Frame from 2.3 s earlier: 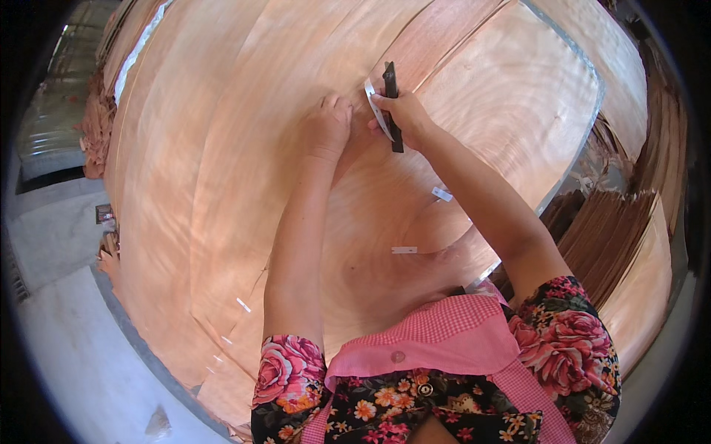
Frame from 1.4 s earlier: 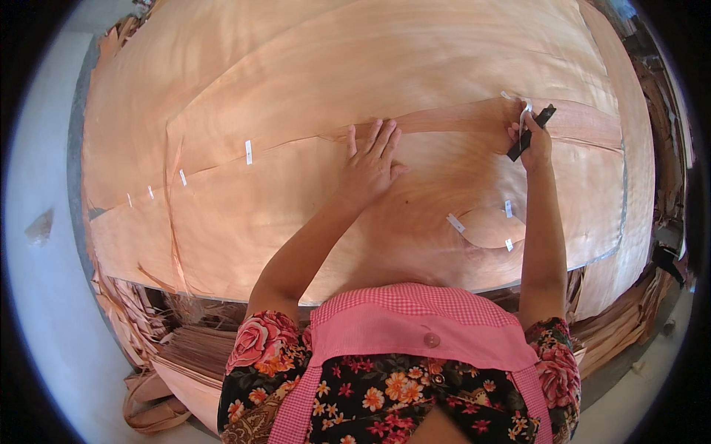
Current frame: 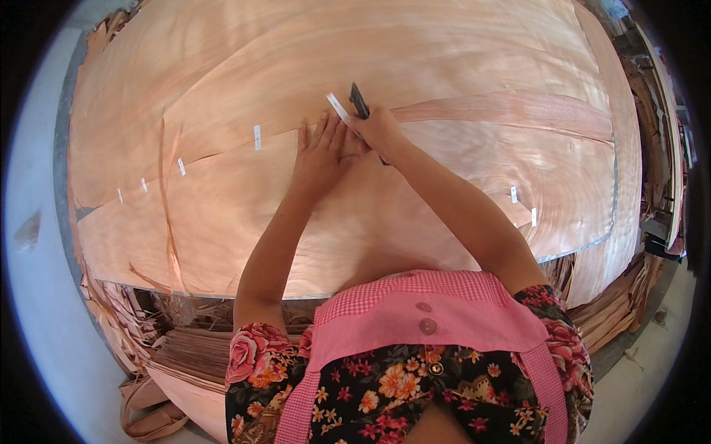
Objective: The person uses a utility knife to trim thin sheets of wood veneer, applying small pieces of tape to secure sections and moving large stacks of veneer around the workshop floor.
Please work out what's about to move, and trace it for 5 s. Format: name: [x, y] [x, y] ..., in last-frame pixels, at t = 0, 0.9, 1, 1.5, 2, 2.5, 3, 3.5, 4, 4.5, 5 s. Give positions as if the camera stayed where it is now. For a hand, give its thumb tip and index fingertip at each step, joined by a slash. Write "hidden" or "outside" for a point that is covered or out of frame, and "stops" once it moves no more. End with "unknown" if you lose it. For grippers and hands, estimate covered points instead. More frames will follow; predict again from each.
black utility knife: [366, 118] [383, 155] [385, 156] [383, 155] [381, 156] [373, 147] [520, 182] [533, 152] [597, 192] [522, 136] [557, 114]
short white tape strip: [339, 109] [356, 135] [356, 133] [357, 133] [357, 132] [351, 127] [515, 166] [540, 137] [530, 130] [520, 124] [519, 123]
left hand: [352, 157]/[341, 121] [345, 130]/[346, 117] [345, 127]/[346, 116] [342, 129]/[350, 124] [340, 135]/[350, 131] [342, 154]/[356, 136] [412, 130]/[416, 97] [466, 133]/[469, 102] [497, 127]/[494, 105] [494, 118]/[497, 105] [505, 138]/[506, 117]
right hand: [346, 117]/[350, 123] [364, 149]/[367, 156] [364, 150]/[367, 157] [365, 149]/[366, 157] [365, 154]/[364, 158] [360, 160]/[363, 163] [510, 169]/[505, 166] [536, 154]/[537, 133] [593, 194]/[591, 182] [512, 125]/[509, 129] [548, 122]/[547, 122]

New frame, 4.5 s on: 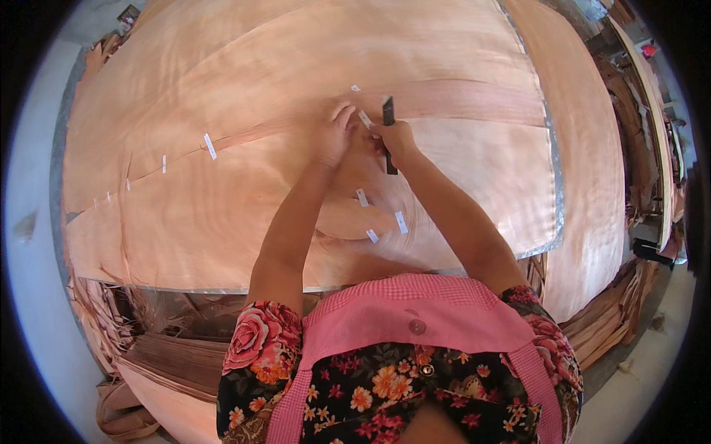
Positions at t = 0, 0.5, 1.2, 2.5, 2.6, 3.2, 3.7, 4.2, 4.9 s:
black utility knife: [390, 135] [435, 101] [385, 166] [550, 219] [548, 219] [557, 187] [554, 140] [536, 114] [598, 171]
thin veneer sliver: [123, 228] [123, 228] [128, 230] [244, 260] [245, 268] [213, 267] stops
narrow veneer end offcut: hidden hidden hidden hidden hidden [556, 119] [556, 119] [555, 123] [588, 133]
left hand: [353, 122]/[355, 108] [352, 138]/[354, 117] [136, 215]/[118, 226] [381, 314]/[377, 302] [386, 307]/[384, 292] [501, 115]/[500, 109] [515, 105]/[525, 102] [526, 228]/[532, 198] [518, 211]/[514, 198]
right hand: [373, 125]/[373, 130] [423, 113]/[426, 114] [369, 155]/[374, 158] [536, 216]/[536, 208] [537, 221]/[537, 213] [550, 175]/[546, 168] [546, 132]/[544, 136] [535, 120]/[537, 111] [596, 172]/[596, 175]

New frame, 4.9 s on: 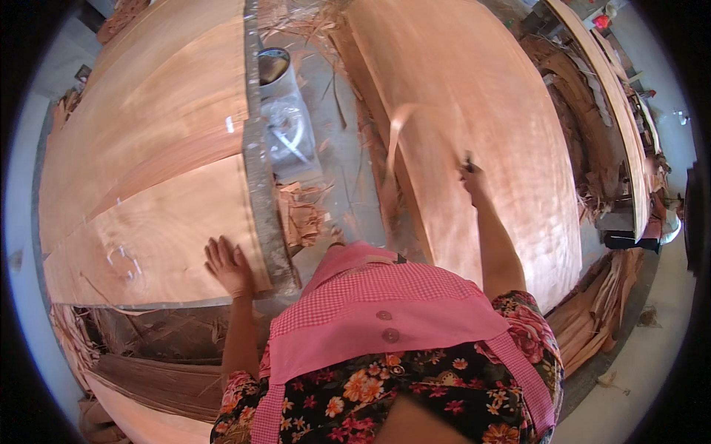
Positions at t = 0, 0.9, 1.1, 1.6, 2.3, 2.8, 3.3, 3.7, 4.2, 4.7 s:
black utility knife: [469, 165] [376, 98] [349, 76] [317, 94] [299, 62] [324, 27] [300, 60] [288, 62] [297, 93] [224, 140]
long white tape strip: [287, 141] [287, 141] [289, 152] [291, 124] [294, 84] [331, 44] [309, 73] [293, 96] [341, 125] [240, 161]
left hand: [238, 246]/[223, 234] [311, 161]/[306, 159] [294, 150]/[288, 155] [296, 144]/[294, 151] [324, 72]/[323, 76] [310, 77]/[310, 75] [298, 65]/[299, 69] [307, 111]/[300, 123] [315, 127]/[316, 128] [228, 183]/[224, 187]
right hand: [464, 169]/[466, 172] [379, 105]/[377, 99] [359, 81]/[356, 78] [320, 99]/[317, 106] [299, 71]/[300, 78] [324, 26]/[317, 27] [306, 54]/[303, 57] [287, 72]/[284, 68] [301, 98]/[297, 107] [238, 139]/[240, 132]

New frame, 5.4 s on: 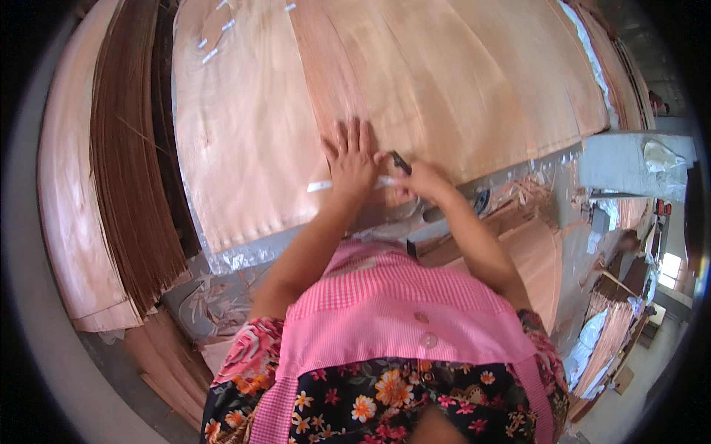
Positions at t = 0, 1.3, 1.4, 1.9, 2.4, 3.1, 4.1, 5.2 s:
black utility knife: [401, 164] [360, 90] [383, 103] [352, 146] [253, 204] [218, 182] outside outside
long white tape strip: [383, 181] [408, 163] [411, 168] [372, 231] [246, 208] [216, 205] outside outside
left hand: [382, 148]/[363, 120] [324, 120]/[324, 95] [309, 127]/[309, 101] [218, 218]/[200, 207] [227, 226]/[220, 215] [150, 182]/[150, 170] outside outside
right hand: [392, 181]/[399, 187] [365, 101]/[375, 106] [377, 118]/[384, 127] [344, 165]/[360, 154] [252, 215]/[263, 205] [209, 175]/[212, 180] outside outside

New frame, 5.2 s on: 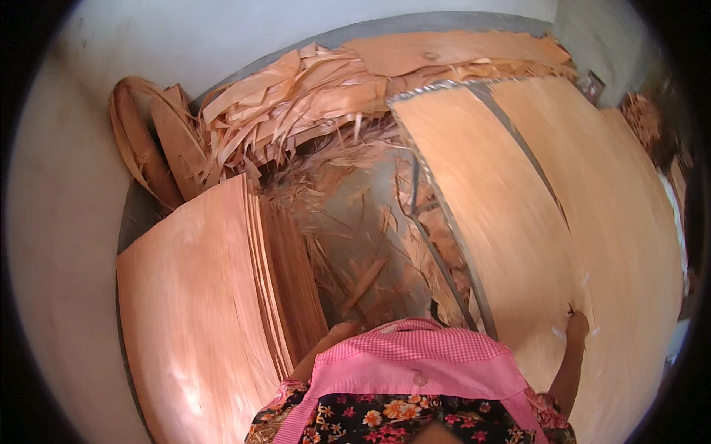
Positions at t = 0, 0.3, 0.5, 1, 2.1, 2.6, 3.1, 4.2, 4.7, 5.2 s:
black utility knife: [571, 311] [502, 193] [459, 141] [397, 77] [376, 119] [370, 88] [394, 70] [394, 43] [383, 84] [350, 45]
wide tapered veneer piece: hidden hidden [344, 98] [344, 98] [344, 98] [344, 98] [364, 79] [379, 45] [355, 10] [346, 2]
bunch of long veneer scraps: [278, 94] [278, 94] [278, 94] [278, 94] [278, 94] [301, 81] [293, 55] [319, 23] stops
left hand: [358, 328]/[360, 324] [346, 242]/[347, 237] [341, 191]/[345, 186] [295, 130]/[290, 121] [304, 109]/[307, 108] [296, 95]/[300, 90] [288, 55]/[291, 51] [368, 47]/[367, 47] [345, 9]/[348, 9] outside
right hand: [569, 312]/[572, 304] [505, 199]/[506, 187] [463, 139]/[463, 132] [393, 81]/[394, 80] [372, 121]/[374, 123] [364, 88]/[367, 90] [391, 68]/[393, 69] [395, 47]/[397, 36] [379, 78]/[379, 80] [357, 38]/[359, 36]

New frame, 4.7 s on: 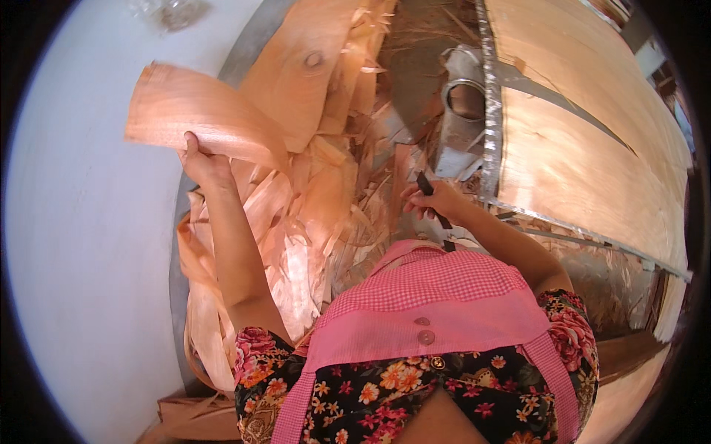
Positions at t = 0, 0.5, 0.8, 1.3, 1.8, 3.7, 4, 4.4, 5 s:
black utility knife: [433, 200] [313, 198] [387, 108] [442, 122] [543, 89] [516, 164] [511, 153] [521, 153] [525, 155]
wide tapered veneer piece: [211, 117] [185, 122] [237, 104] [298, 152] [402, 123] [439, 98] [420, 97] [410, 104] [413, 106]
left hand: [191, 133]/[191, 126] [134, 150]/[142, 125] [161, 193]/[161, 176] [207, 224]/[208, 213] [254, 145]/[250, 137] [347, 110]/[342, 99] [351, 114]/[347, 108] [357, 113]/[349, 102] [363, 108]/[352, 94]
right hand: [416, 198]/[409, 195] [305, 171]/[297, 162] [388, 83]/[388, 64] [423, 110]/[424, 98] [531, 70]/[532, 59] [517, 156]/[519, 138] [514, 156]/[518, 140] [517, 156]/[523, 137] [523, 155]/[528, 137]

